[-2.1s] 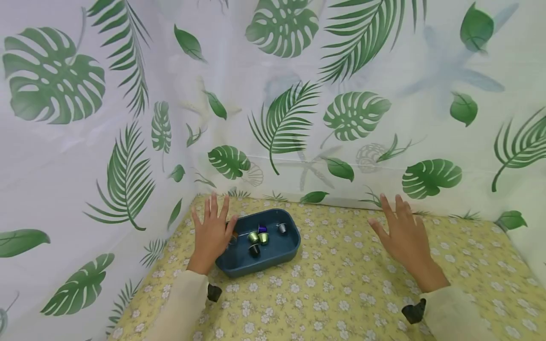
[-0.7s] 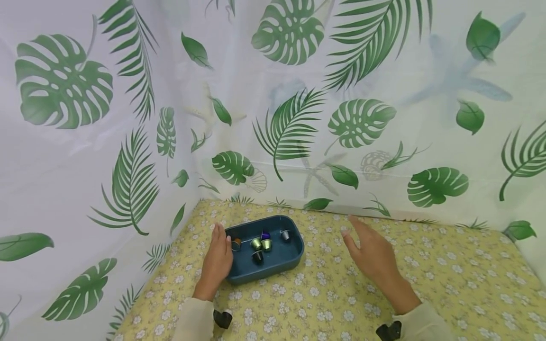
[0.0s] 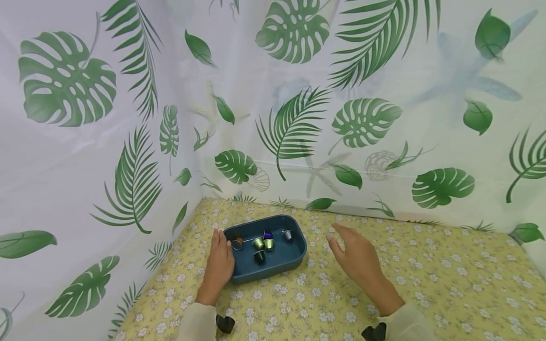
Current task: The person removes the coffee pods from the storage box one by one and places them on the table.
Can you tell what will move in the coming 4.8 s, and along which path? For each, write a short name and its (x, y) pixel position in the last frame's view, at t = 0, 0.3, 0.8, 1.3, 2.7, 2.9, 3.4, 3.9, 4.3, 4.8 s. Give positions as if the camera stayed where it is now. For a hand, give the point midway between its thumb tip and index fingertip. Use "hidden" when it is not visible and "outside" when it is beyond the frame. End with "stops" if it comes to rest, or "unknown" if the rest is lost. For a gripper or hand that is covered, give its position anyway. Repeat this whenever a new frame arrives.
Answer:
right hand: (334, 226) (328, 227) (315, 230) (302, 233) (272, 243) (270, 244) (271, 251) stops

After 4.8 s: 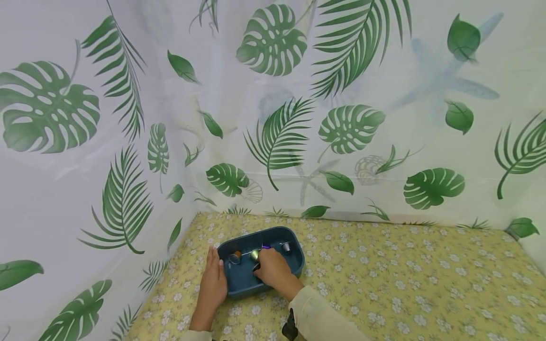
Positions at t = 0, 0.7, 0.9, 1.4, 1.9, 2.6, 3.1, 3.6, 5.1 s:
black coffee pod: (257, 267) (257, 266) (257, 265) (256, 263) (263, 259) (274, 259) (284, 260) (295, 255) (313, 249)
right hand: (266, 263) (267, 261) (266, 261) (263, 255) (269, 251) (280, 252) (290, 252) (299, 247) (317, 241)

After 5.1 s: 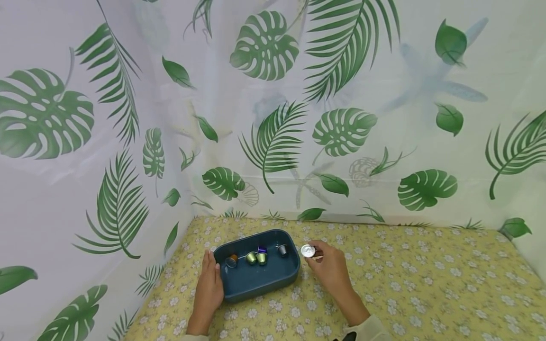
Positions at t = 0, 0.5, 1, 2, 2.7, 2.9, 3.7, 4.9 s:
black coffee pod: (309, 251) (311, 253) (313, 256) (314, 266) stops
right hand: (313, 243) (315, 246) (315, 250) (316, 258) (316, 259) (316, 258) (320, 258) (318, 245)

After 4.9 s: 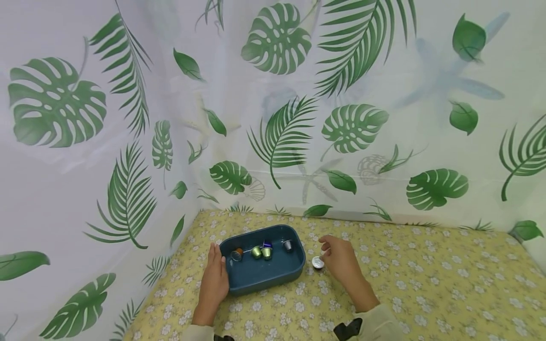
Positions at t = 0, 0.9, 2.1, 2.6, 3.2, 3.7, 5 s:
right hand: (324, 242) (302, 239) (284, 246) (279, 244) stops

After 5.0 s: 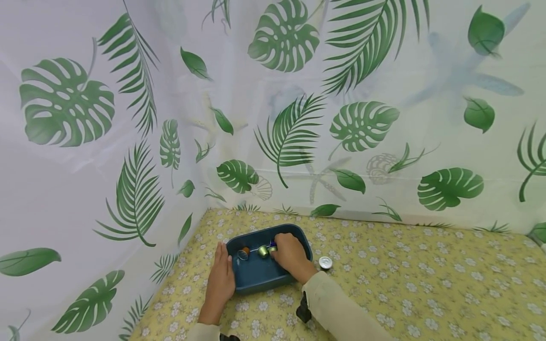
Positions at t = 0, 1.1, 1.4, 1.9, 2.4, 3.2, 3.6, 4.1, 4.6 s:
light green coffee pod: (272, 250) (273, 253) (273, 253) (276, 252) (279, 252) (291, 253) (296, 256) (304, 260) (309, 263)
right hand: (281, 244) (281, 246) (280, 244) (283, 244) (285, 244) (297, 245) (302, 247) (310, 251) (315, 254)

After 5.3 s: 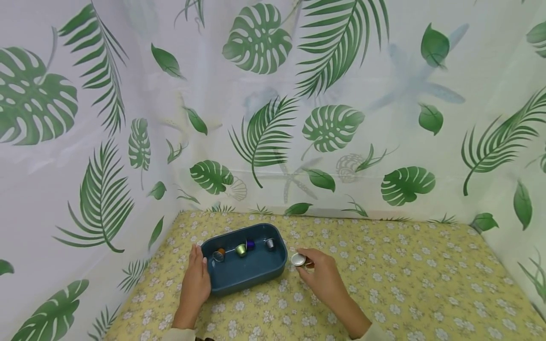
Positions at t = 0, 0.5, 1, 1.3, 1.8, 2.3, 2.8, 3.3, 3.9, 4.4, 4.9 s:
light green coffee pod: (300, 260) (314, 260) (321, 257) (320, 258) (319, 259) stops
right hand: (303, 252) (315, 251) (321, 249) (322, 249) (319, 252) (318, 251) (316, 253) (317, 253) (320, 252) (329, 249) (328, 240)

